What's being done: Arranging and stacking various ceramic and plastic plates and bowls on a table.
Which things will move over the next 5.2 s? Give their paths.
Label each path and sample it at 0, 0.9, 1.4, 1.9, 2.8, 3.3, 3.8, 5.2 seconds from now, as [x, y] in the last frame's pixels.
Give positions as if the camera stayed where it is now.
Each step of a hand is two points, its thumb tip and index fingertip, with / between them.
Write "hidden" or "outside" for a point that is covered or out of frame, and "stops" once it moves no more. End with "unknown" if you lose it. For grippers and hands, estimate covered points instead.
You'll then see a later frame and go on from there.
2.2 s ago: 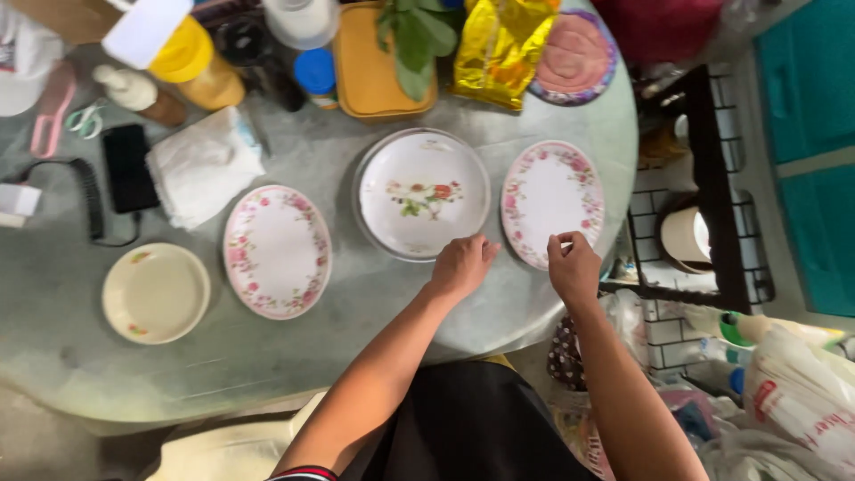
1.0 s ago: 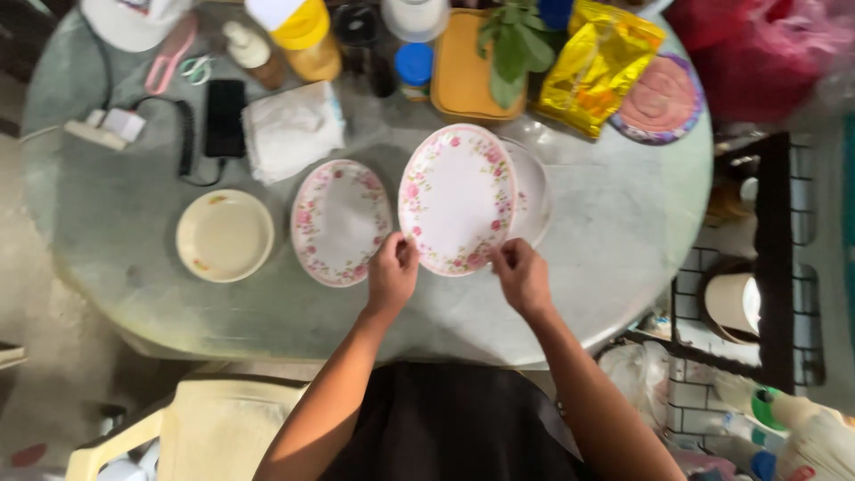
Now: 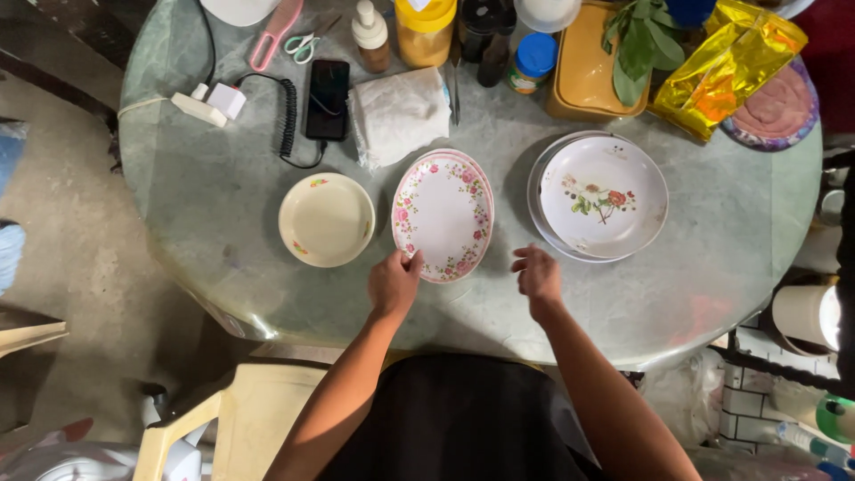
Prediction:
shallow cream bowl: [326, 219] [326, 219] [326, 219] [326, 219] [321, 227] [335, 217] [538, 160] [701, 238]
left hand: [423, 253]/[410, 268] [560, 225]/[546, 247] [628, 248]/[601, 267] [485, 267]/[485, 290] [295, 251]/[284, 262] [308, 243]/[304, 258] [492, 179]/[484, 196] [594, 161]/[579, 134]
right hand: [535, 247]/[519, 256] [586, 246]/[576, 256] [566, 249]/[559, 269] [477, 261]/[473, 280] [357, 237]/[371, 256] [375, 229]/[387, 244] [573, 193]/[577, 213] [699, 185]/[710, 170]

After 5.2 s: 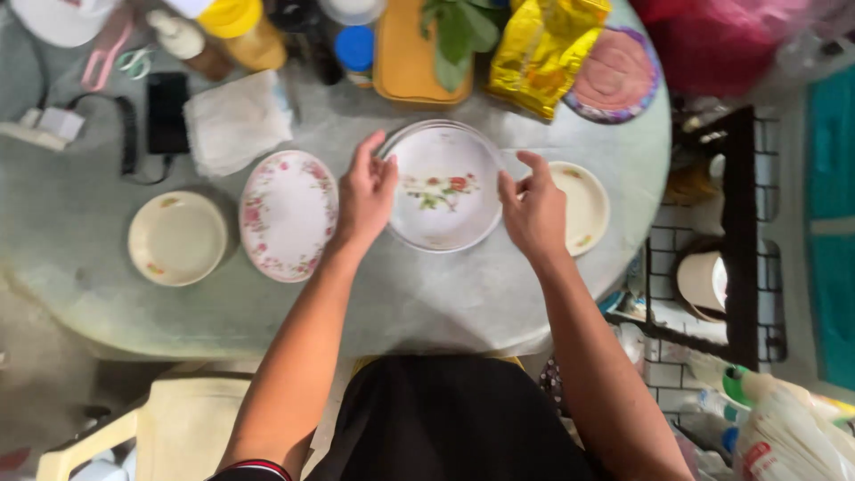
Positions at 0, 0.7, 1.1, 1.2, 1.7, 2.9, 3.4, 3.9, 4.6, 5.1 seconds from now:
shallow cream bowl: [178, 238] [210, 250] [202, 248] [200, 240] [281, 175] [536, 219] [541, 225] stops
round white plate with rose print: [440, 187] [440, 187] [440, 187] [440, 187] [440, 187] [440, 187] [440, 187] [425, 209] [180, 254] [182, 262]
left hand: [397, 164]/[384, 138] [168, 283]/[144, 274] [147, 277]/[133, 267] [144, 269]/[130, 258] [233, 201]/[212, 182] [506, 230]/[489, 202] [407, 220]/[385, 217] [379, 223]/[370, 231] [149, 294]/[152, 307] [149, 302]/[152, 313]
right hand: [501, 178]/[519, 161] [211, 273]/[230, 249] [208, 262]/[225, 256] [207, 255]/[225, 250] [303, 207]/[320, 190] [554, 256]/[577, 245] [470, 236]/[477, 256] [462, 252]/[470, 269] [234, 274]/[251, 281] [226, 291]/[240, 297]

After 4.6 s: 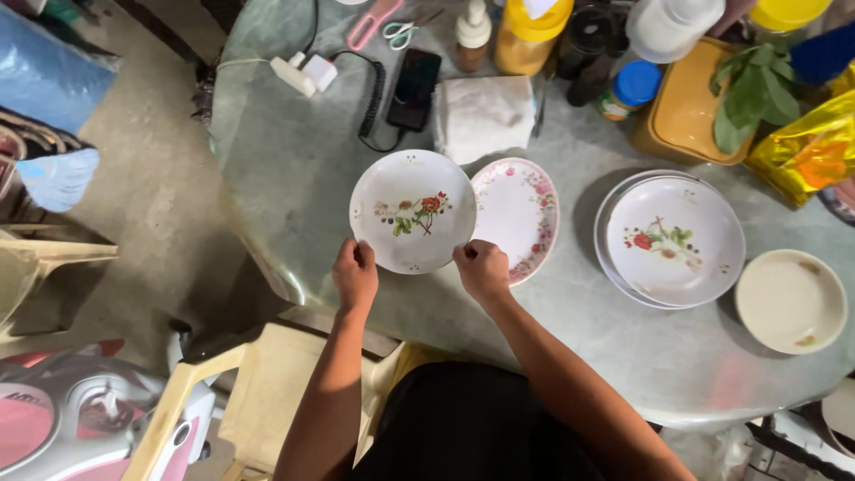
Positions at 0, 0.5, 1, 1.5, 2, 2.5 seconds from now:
round white plate with rose print: [413, 211] [394, 217] stops
round white plate with rose print: [675, 240] [675, 240] [675, 240] [671, 237] [672, 237] [522, 221]
left hand: [367, 239]/[364, 252] [348, 244]/[344, 256] [483, 223]/[473, 223] [609, 244]/[588, 251] [596, 239]/[583, 250] [461, 242]/[454, 255]
right hand: [458, 246]/[466, 258] [435, 259]/[439, 268] [618, 268]/[617, 271] [699, 284]/[700, 301] [700, 284]/[702, 302] [563, 261]/[569, 271]

